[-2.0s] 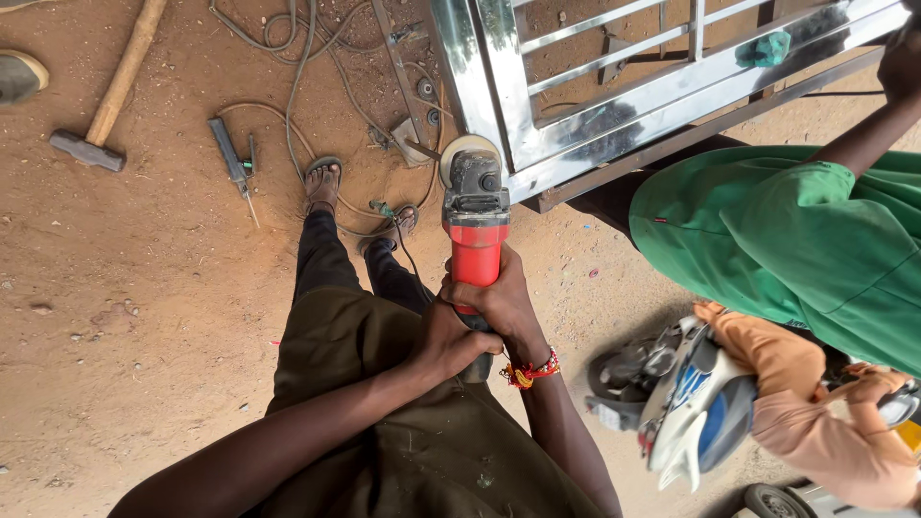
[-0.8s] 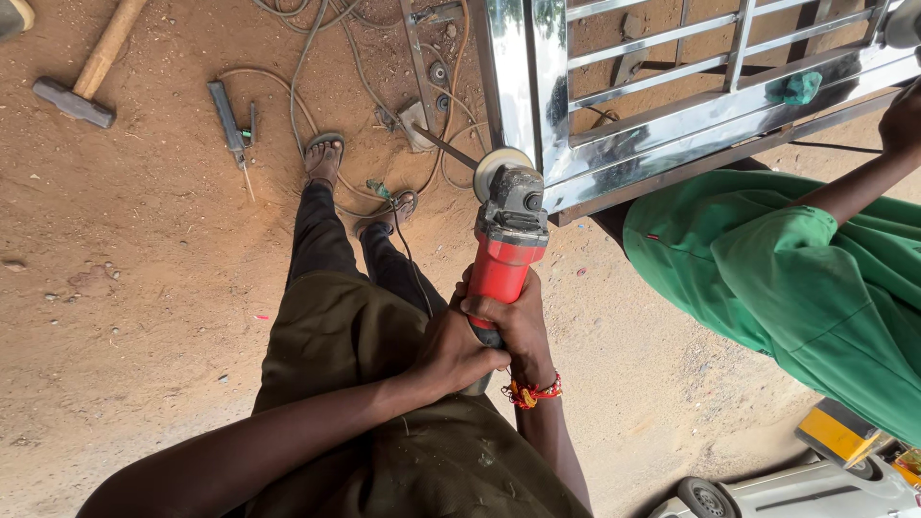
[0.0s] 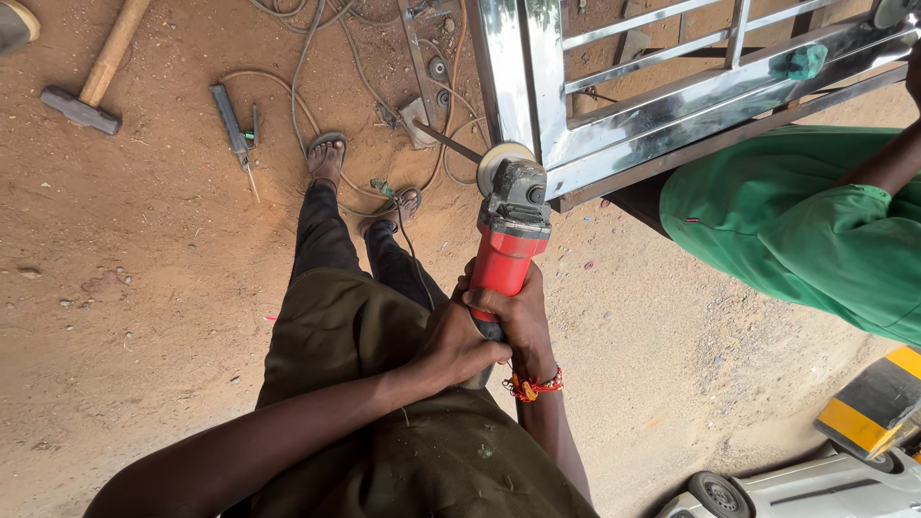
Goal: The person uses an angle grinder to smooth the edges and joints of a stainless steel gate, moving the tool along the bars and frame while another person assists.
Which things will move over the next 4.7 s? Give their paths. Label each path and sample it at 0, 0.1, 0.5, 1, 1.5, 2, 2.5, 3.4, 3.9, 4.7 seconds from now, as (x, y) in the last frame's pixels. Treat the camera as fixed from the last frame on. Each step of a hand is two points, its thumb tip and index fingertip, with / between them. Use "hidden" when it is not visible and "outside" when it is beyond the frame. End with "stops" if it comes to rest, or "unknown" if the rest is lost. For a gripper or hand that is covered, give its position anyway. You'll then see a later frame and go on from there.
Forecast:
red angle grinder: (505, 252) (503, 247) (514, 238) (527, 231) (526, 222) (523, 226) (502, 225) (526, 273) (565, 270) (580, 239)
left hand: (505, 351)/(491, 316) (503, 350)/(492, 320) (508, 339)/(490, 283) (522, 332)/(509, 283) (521, 326)/(509, 277) (518, 330)/(507, 282) (494, 328)/(479, 276) (505, 369)/(492, 316) (544, 360)/(538, 310) (575, 331)/(564, 299)
right hand: (468, 298)/(474, 267) (468, 295)/(473, 264) (475, 282)/(482, 253) (487, 273)/(495, 246) (485, 265)/(494, 242) (482, 267)/(490, 246) (464, 266)/(469, 238) (492, 305)/(498, 283) (530, 297)/(562, 261) (567, 269)/(593, 238)

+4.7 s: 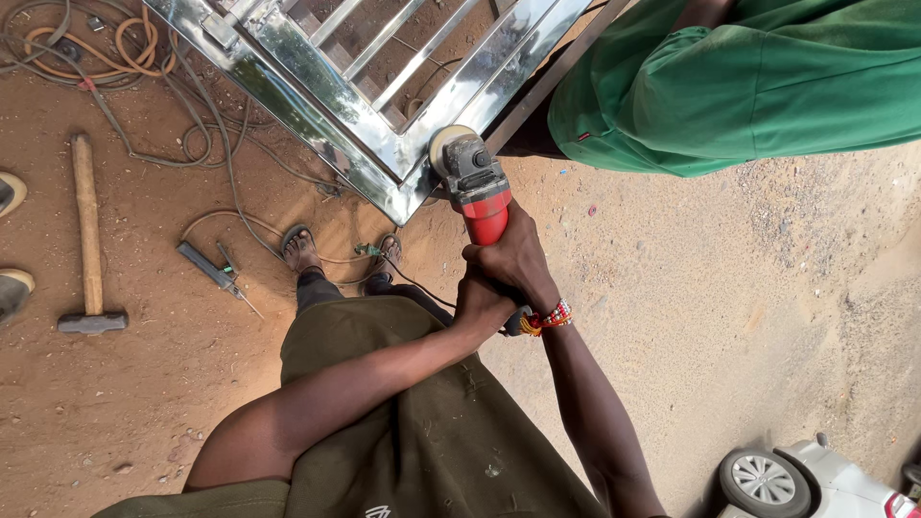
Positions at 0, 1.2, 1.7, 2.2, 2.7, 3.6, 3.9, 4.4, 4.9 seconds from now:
red angle grinder: (484, 216) (468, 203) (460, 200) (480, 194) (457, 211) (464, 220) (473, 215) (481, 208) (494, 198)
left hand: (535, 295)/(514, 271) (508, 289)/(504, 279) (501, 282)/(497, 271) (504, 272)/(501, 262) (502, 293)/(499, 278) (517, 298)/(512, 284) (523, 298)/(517, 284) (529, 294)/(523, 276) (531, 280)/(519, 253)
right hand: (470, 252)/(483, 212) (465, 236)/(489, 187) (468, 234)/(483, 192) (483, 224)/(502, 189) (474, 246)/(485, 203) (468, 261)/(483, 220) (473, 258)/(491, 211) (477, 253)/(496, 207) (483, 235)/(510, 195)

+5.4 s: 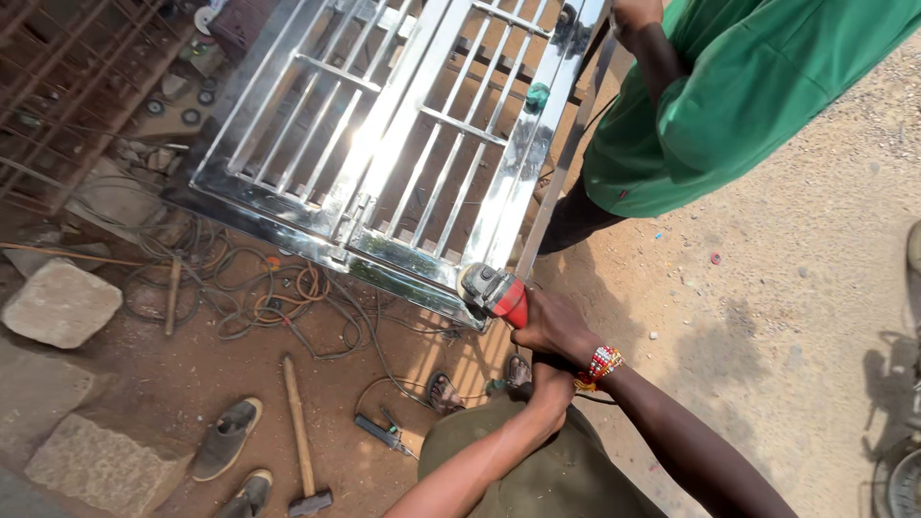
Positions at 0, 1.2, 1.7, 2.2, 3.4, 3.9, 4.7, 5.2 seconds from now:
red angle grinder: (511, 305) (533, 254) (538, 251) (537, 269) (607, 294) (741, 414) (883, 445) (795, 398)
green polishing compound block: (537, 95) (537, 95) (537, 95) (537, 95) (537, 95) (537, 95) (546, 81) (506, 247)
left hand: (576, 372)/(573, 357) (569, 348)/(548, 312) unknown
right hand: (518, 335)/(516, 293) (543, 280)/(547, 242) (552, 284)/(550, 244) (546, 295)/(545, 263) (584, 302)/(594, 289) (742, 401)/(736, 375) (859, 412)/(850, 390) (797, 406)/(786, 378)

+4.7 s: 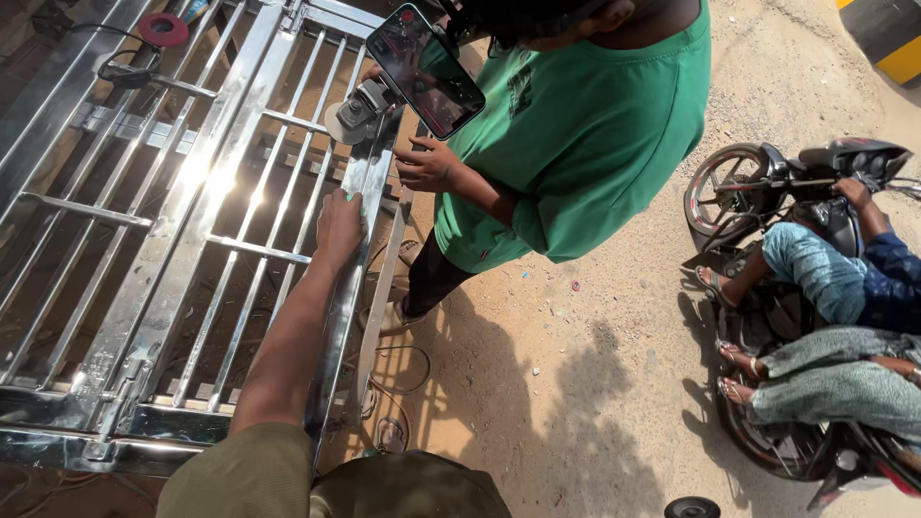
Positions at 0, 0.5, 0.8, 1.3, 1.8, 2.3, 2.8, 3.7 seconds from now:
red angle grinder: (692, 509) (623, 476) (579, 454) (543, 474) (526, 472) (513, 467) (466, 442) (471, 480)
green polishing compound block: (348, 196) (316, 399) (312, 404) (300, 463) (283, 465) (295, 469) (293, 344) hidden
left hand: (357, 224)/(361, 200) (316, 417)/(311, 392) (316, 429)/(315, 398) (295, 484)/(303, 451) (271, 485)/(287, 450) (293, 494)/(298, 460) (287, 351)/(267, 337) outside/(182, 507)
right hand: (670, 482)/(663, 454) (624, 488)/(614, 455) (583, 462)/(569, 425) (542, 485)/(531, 441) (522, 486)/(513, 444) (510, 484)/(501, 439) (453, 462)/(451, 418) (456, 497)/(456, 456)

